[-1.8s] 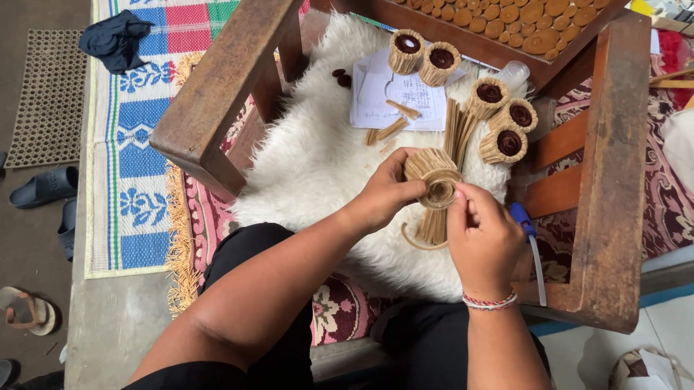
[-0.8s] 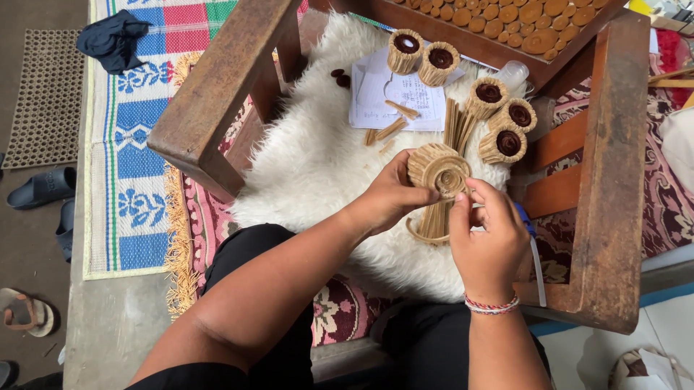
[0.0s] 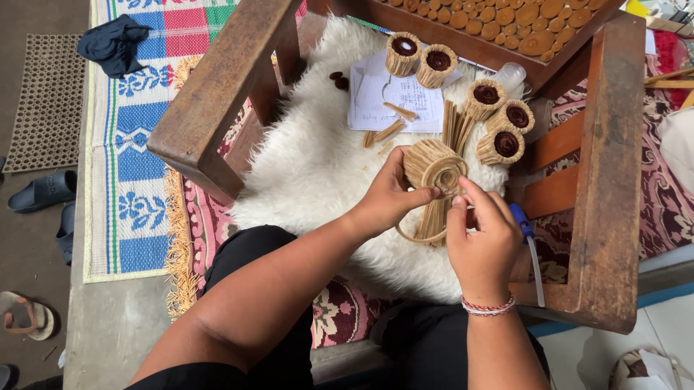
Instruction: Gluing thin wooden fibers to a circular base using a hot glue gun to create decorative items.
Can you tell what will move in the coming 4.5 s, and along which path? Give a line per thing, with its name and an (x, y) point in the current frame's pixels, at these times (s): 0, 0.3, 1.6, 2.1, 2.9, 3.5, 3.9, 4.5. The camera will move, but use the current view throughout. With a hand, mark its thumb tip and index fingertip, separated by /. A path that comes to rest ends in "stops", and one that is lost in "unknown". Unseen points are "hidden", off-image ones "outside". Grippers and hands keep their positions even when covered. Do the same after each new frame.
ribbed fiber cup with coiled strip base: (436, 167) (434, 167) (439, 170) (444, 179) (448, 193) (445, 193) (440, 188) (356, 114)
left hand: (438, 194)/(429, 157) (440, 185)/(430, 155) (443, 197)/(433, 152) (446, 205)/(441, 161) (452, 210)/(448, 174) (446, 203)/(444, 178) (441, 193)/(438, 173) (364, 120)/(353, 106)
right hand: (463, 197)/(460, 179) (459, 196)/(456, 174) (487, 194)/(493, 195) (473, 196)/(481, 200) (469, 187)/(483, 193) (483, 186)/(480, 182) (474, 192)/(470, 189) (539, 189)/(540, 179)

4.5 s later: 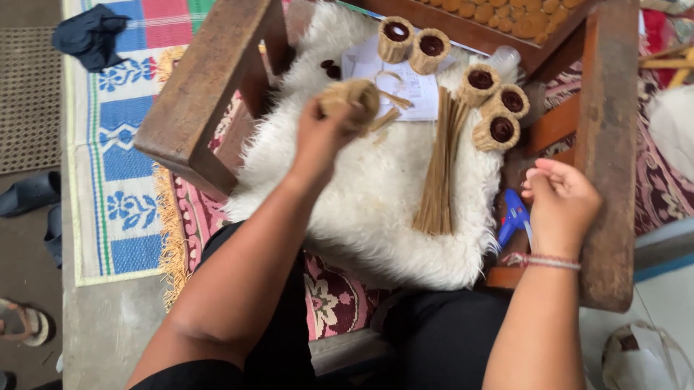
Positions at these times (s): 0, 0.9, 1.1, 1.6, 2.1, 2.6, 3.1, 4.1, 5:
ribbed fiber cup with coiled strip base: (350, 103) (284, 104) (321, 123) (408, 166) (443, 165) (440, 163) (437, 159) (434, 154) (445, 162)
left hand: (358, 109)/(346, 94) (288, 106)/(283, 94) (329, 125)/(316, 109) (411, 176)/(409, 149) (447, 175)/(440, 147) (445, 171)/(438, 144) (442, 168)/(435, 142) (440, 161)/(430, 137) (447, 179)/(442, 147)
right hand: (536, 173)/(537, 163) (531, 171)/(522, 159) (480, 162)/(482, 153) (445, 170)/(444, 157) (471, 174)/(469, 171) (469, 176)/(466, 171) (461, 180)/(460, 170) (448, 181)/(454, 158) (442, 181)/(463, 176)

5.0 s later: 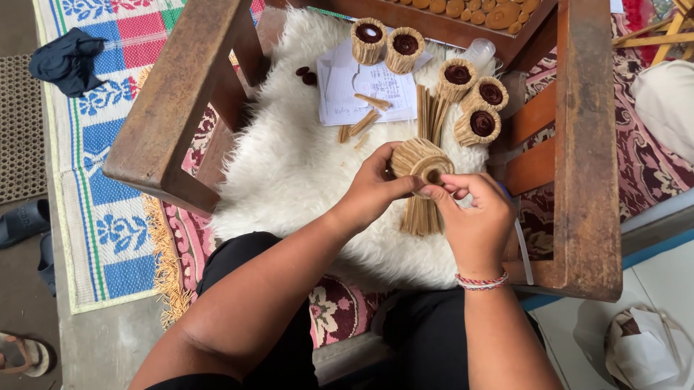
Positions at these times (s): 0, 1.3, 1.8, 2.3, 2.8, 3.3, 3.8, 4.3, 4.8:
right hand: (419, 184)/(441, 178) (429, 179)/(433, 168) (431, 184)/(427, 166) (435, 183)/(431, 167) (435, 181)/(432, 166) (435, 179)/(435, 168) (438, 181)/(438, 166) (444, 177)/(452, 158) (460, 175)/(460, 174)

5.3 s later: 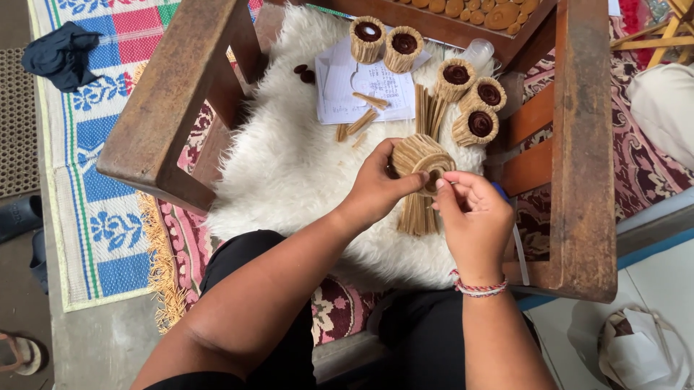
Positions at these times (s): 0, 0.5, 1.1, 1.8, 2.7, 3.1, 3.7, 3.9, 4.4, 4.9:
left hand: (429, 175)/(418, 148) (425, 166)/(415, 144) (428, 169)/(421, 145) (440, 187)/(427, 149) (438, 182)/(426, 149) (435, 178)/(426, 148) (439, 184)/(429, 152) (438, 182)/(429, 150) (439, 178)/(430, 151) (431, 174)/(425, 151)
right hand: (442, 184)/(443, 175) (440, 180)/(440, 167) (439, 178)/(446, 180) (443, 177)/(446, 178) (446, 179)/(444, 180) (449, 181)/(459, 175) (449, 183)/(456, 165) (444, 186)/(451, 170) stops

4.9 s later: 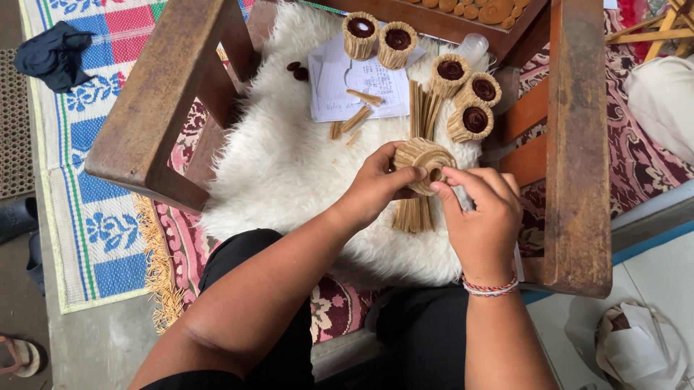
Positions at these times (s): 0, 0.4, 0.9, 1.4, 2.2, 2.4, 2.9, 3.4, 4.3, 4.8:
right hand: (432, 179)/(444, 169) (432, 180)/(436, 167) (434, 181)/(434, 167) (434, 180)/(424, 175) (433, 186)/(436, 167) (433, 186)/(438, 170) (433, 186)/(441, 176) (431, 188)/(442, 180) (448, 180)/(455, 181) (452, 183)/(453, 180)

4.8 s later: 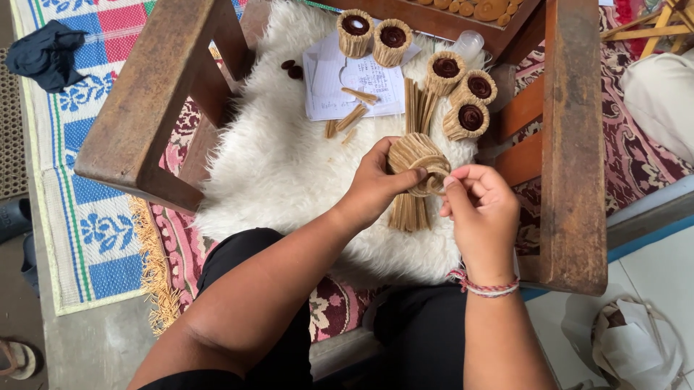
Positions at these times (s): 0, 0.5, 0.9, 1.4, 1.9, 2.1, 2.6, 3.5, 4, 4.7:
left hand: (423, 169)/(415, 147) (426, 182)/(416, 147) (419, 173)/(414, 144) (422, 180)/(411, 137) (422, 192)/(413, 144) (426, 193)/(414, 145) (421, 186)/(410, 151) (417, 182)/(405, 156) (422, 181)/(401, 156) (416, 174)/(398, 153)
right hand: (450, 181)/(451, 177) (441, 181)/(453, 178) (439, 169)/(447, 153) (444, 163)/(456, 147) (444, 165)/(453, 150) (445, 165)/(455, 151) (439, 171)/(458, 163) (439, 174)/(445, 177) (437, 176)/(436, 170) (433, 175)/(432, 159)

